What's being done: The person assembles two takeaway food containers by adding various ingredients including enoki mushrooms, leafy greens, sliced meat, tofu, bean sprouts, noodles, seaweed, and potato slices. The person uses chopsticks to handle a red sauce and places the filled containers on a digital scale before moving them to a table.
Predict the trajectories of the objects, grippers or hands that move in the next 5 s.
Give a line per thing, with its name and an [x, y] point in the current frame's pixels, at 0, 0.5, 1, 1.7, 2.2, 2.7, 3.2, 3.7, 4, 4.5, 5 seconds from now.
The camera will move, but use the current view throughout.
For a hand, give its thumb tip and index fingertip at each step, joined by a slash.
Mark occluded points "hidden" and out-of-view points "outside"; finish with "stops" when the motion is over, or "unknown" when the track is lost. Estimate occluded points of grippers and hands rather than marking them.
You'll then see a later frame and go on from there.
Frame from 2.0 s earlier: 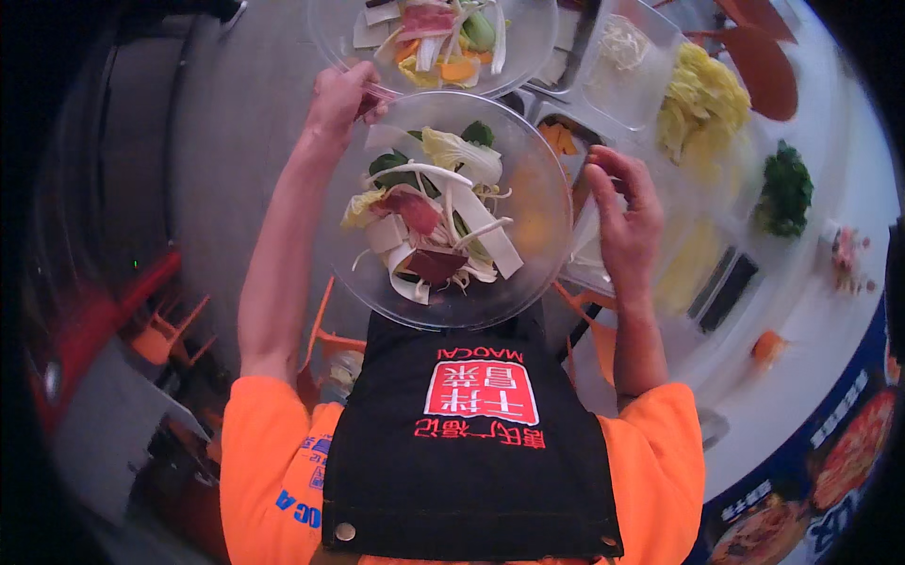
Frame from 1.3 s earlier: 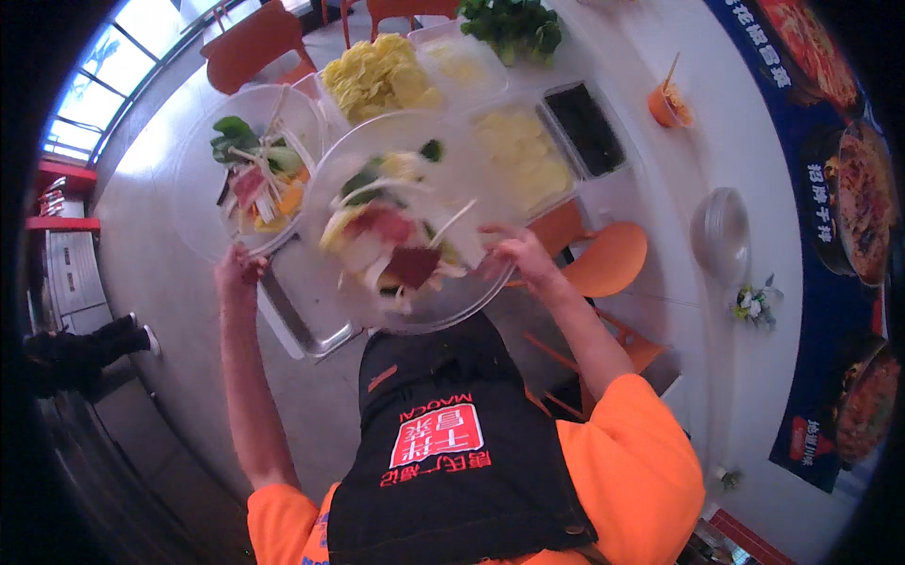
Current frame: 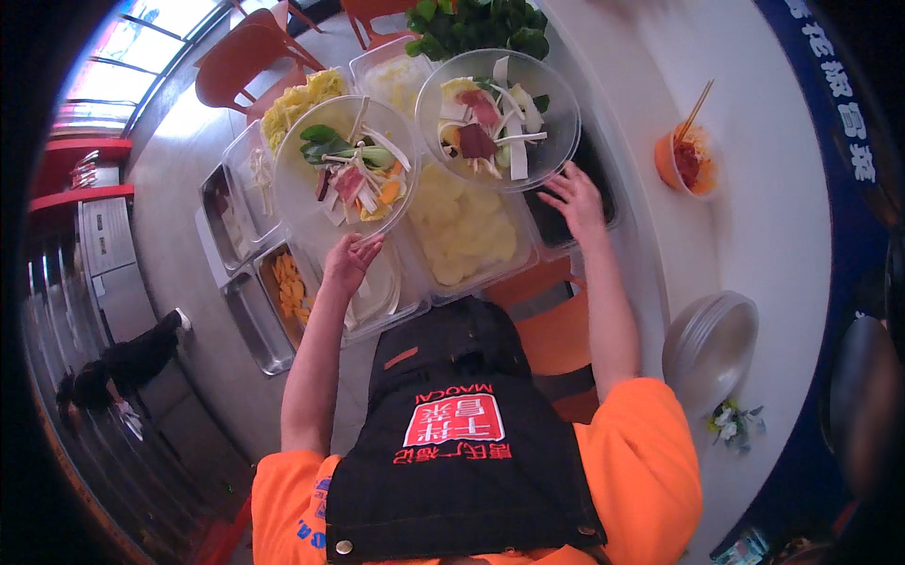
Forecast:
small plastic tub of meat in red sauce: [686, 161] [685, 159] [541, 179] [330, 244] [320, 243] [332, 244] [338, 245] [343, 241] [342, 232] [357, 231] [377, 228]
pair of wooden chopsticks: [694, 112] [692, 111] [438, 219] [289, 258] [282, 250] [281, 272] [296, 265] [305, 257] [295, 249] [260, 215] [293, 178]
left hand: [353, 234]/[360, 235] [362, 243]/[372, 246] [434, 208]/[424, 166] [313, 243]/[321, 233] [332, 219]/[343, 222] [330, 244]/[343, 247] [351, 236]/[362, 235] [325, 229]/[344, 235] [299, 231]/[321, 234] [252, 208]/[270, 204] [338, 167]/[344, 161]
right hand: [573, 165]/[564, 168] [689, 181]/[682, 185] [602, 215]/[600, 220] [443, 239]/[449, 255] [435, 244]/[441, 258] [441, 243]/[448, 255] [437, 245]/[444, 257] [439, 243]/[445, 256] [442, 238]/[448, 250] [471, 251]/[479, 265] [481, 257]/[485, 269]

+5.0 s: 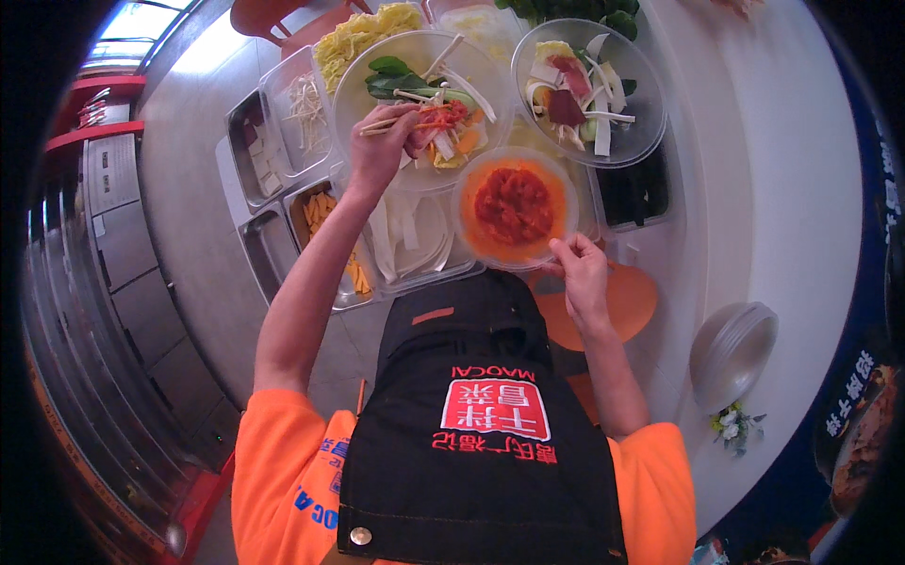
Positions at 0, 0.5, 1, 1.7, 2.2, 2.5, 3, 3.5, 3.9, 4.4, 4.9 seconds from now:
small plastic tub of meat in red sauce: [515, 206] [512, 194] [511, 177] [506, 178] [508, 176] [505, 175] [503, 179] [508, 176] [534, 170] [581, 222] [600, 199]
pair of wooden chopsticks: [400, 120] [373, 121] [407, 166] [458, 168] [447, 176] [460, 186] [452, 180] [455, 171] [449, 154] [556, 85] [556, 113]
left hand: [413, 116]/[418, 110] [378, 115]/[385, 107] [406, 154]/[417, 144] [475, 151]/[480, 163] [438, 162]/[452, 162] [464, 177]/[471, 173] [453, 156]/[466, 170] [440, 145]/[460, 160] [415, 124]/[443, 137] [570, 81]/[569, 78] [558, 97]/[558, 104]
right hand: [557, 240]/[559, 254] [558, 222]/[561, 236] [559, 210]/[561, 227] [547, 211]/[553, 227] [551, 209]/[555, 225] [546, 208]/[551, 225] [544, 209]/[549, 226] [551, 208]/[553, 224] [577, 208]/[575, 219] [608, 263]/[606, 269] [630, 240]/[628, 252]

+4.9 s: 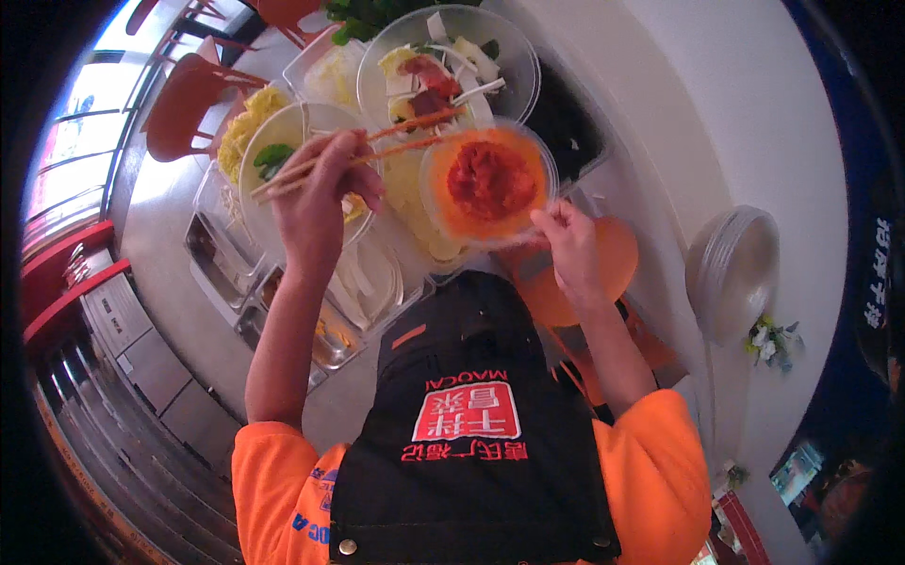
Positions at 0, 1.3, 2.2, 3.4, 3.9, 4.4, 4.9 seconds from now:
small plastic tub of meat in red sauce: [489, 184] [444, 173] [454, 166] [501, 171] [574, 115] [671, 93] [663, 90]
pair of wooden chopsticks: [356, 153] [372, 201] [352, 178] [339, 184] [505, 135] [674, 43] [673, 42]
left hand: [343, 142]/[360, 140] [375, 179]/[392, 184] [308, 167]/[340, 166] [372, 149]/[390, 156] [487, 205]/[477, 180] [337, 253]/[354, 253] [329, 259]/[333, 246]
right hand: [540, 209]/[543, 223] [500, 195]/[507, 211] [508, 188]/[508, 200] [551, 203]/[552, 214] [628, 164]/[628, 169] [693, 124]/[686, 127] [614, 138]/[603, 139]

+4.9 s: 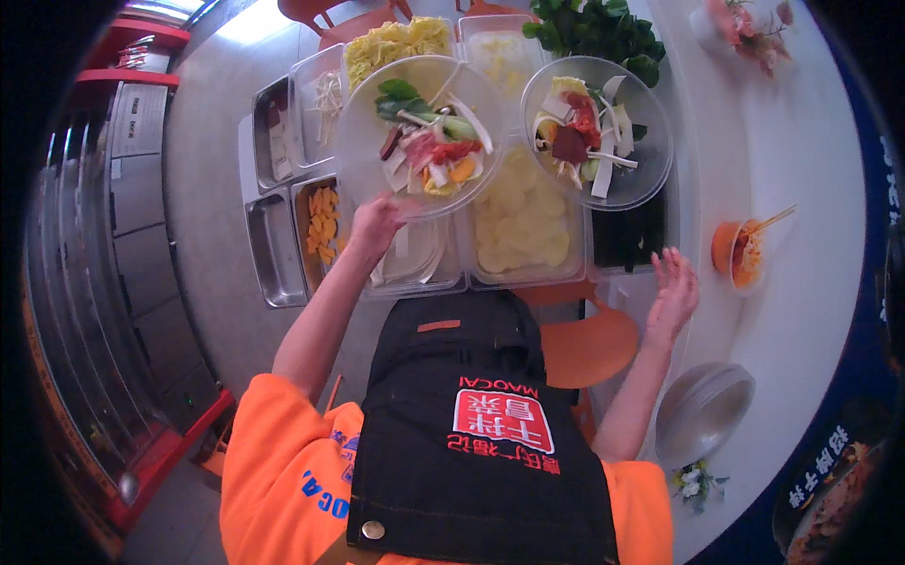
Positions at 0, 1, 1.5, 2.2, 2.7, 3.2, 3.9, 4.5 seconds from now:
clear plastic bowl of ingredients with bok choy and orange slices: [421, 137] [308, 236] [313, 217] stops
pale yellow napa cabbage leaf: hidden [417, 94] [345, 154] [341, 231] [336, 237] [353, 228] [354, 234] [348, 235]
pale yellow napa cabbage leaf: hidden hidden hidden hidden hidden hidden [462, 112] [439, 97]
left hand: [390, 200]/[398, 191] [314, 312]/[316, 293] [312, 285]/[316, 269] [315, 276]/[316, 258] [313, 281]/[316, 264] [309, 280]/[312, 264] [310, 285]/[313, 270] [304, 284]/[307, 265]
right hand: [686, 264]/[677, 259] [408, 111]/[411, 101] [366, 156]/[356, 140] [363, 246]/[359, 235] [354, 244]/[353, 236] [457, 123]/[456, 107] [462, 114]/[465, 110] [450, 106]/[456, 102]

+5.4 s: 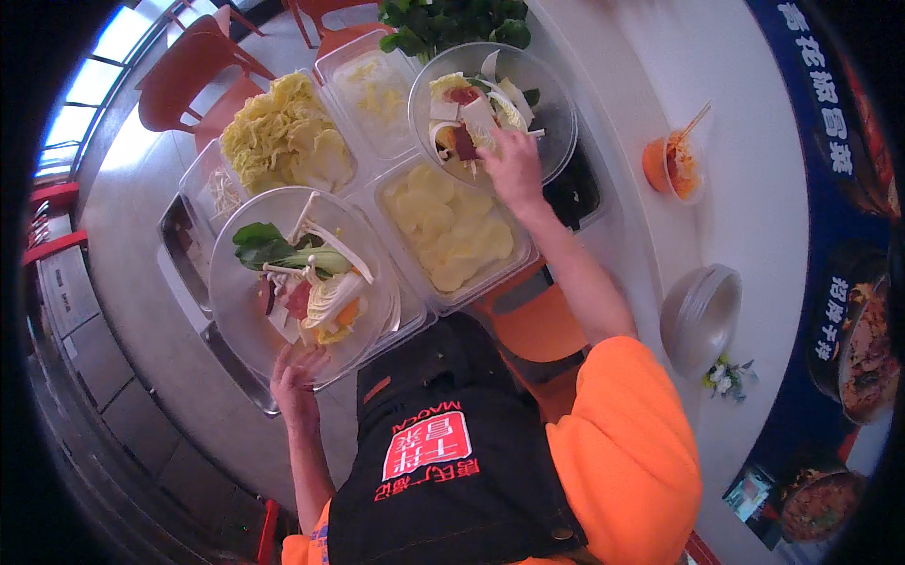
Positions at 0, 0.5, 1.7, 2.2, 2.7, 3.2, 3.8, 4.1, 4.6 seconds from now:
clear plastic bowl of ingredients with bok choy and orange slices: [303, 287] [310, 283] [315, 285] [317, 285] [339, 267] [351, 263] [324, 265] [319, 266] [282, 245]
clear plastic bowl of ingredients with wide noodles and a dark red slice: [492, 119] [492, 119] [492, 119] [492, 119] [492, 119] [492, 119] [492, 119] [480, 103] [539, 309]
pale yellow napa cabbage leaf: [334, 297] [343, 295] [349, 300] [350, 298] [372, 286] [380, 290] [358, 280] [355, 282] [319, 265]
pale yellow napa cabbage leaf: [482, 124] [477, 110] [472, 101] [478, 108] [478, 113] [478, 113] [478, 113] [474, 112] [520, 310]
left hand: [297, 367]/[291, 342] [307, 367]/[301, 340] [310, 371]/[304, 345] [312, 367]/[307, 341] [321, 354]/[316, 326] [324, 348]/[321, 318] [321, 354]/[315, 325] [316, 356]/[313, 327] [261, 337]/[273, 301]
right hand: [493, 151]/[492, 134] [489, 139]/[479, 121] [480, 109]/[479, 93] [493, 104]/[487, 95] [389, 225]/[372, 205] [344, 238]/[341, 224] [537, 165]/[535, 168] [497, 154]/[489, 155] [517, 348]/[517, 345]

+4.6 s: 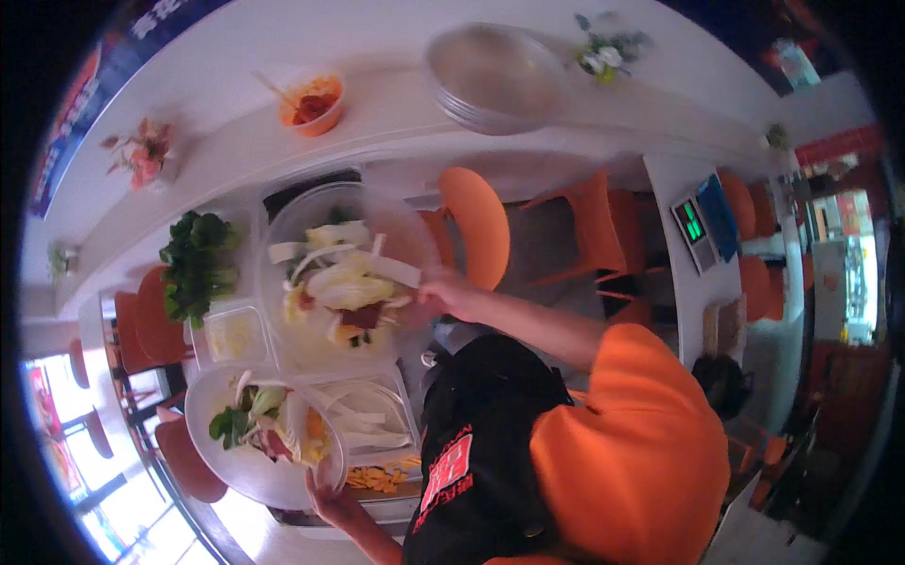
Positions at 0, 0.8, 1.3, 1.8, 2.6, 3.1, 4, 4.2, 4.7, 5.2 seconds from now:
clear plastic bowl of ingredients with bok choy and orange slices: [266, 435] [257, 451] [253, 491] [251, 521] hidden hidden hidden hidden hidden hidden
clear plastic bowl of ingredients with wide noodles and a dark red slice: [351, 273] [747, 254] [730, 220] [740, 241] [849, 322] hidden hidden hidden hidden hidden
pale yellow napa cabbage leaf: [294, 421] [302, 470] [304, 518] [311, 544] hidden hidden hidden hidden hidden hidden
pale yellow napa cabbage leaf: [349, 290] [741, 262] [725, 226] [735, 248] [840, 338] hidden hidden hidden hidden hidden
left hand: [318, 488]/[307, 466] [260, 490]/[266, 453] [236, 516]/[245, 476] [233, 522]/[242, 490] unknown
right hand: [421, 295]/[419, 293] [710, 322]/[700, 306] [699, 269]/[684, 257] [673, 384]/[651, 376] [789, 491]/[791, 472] unknown

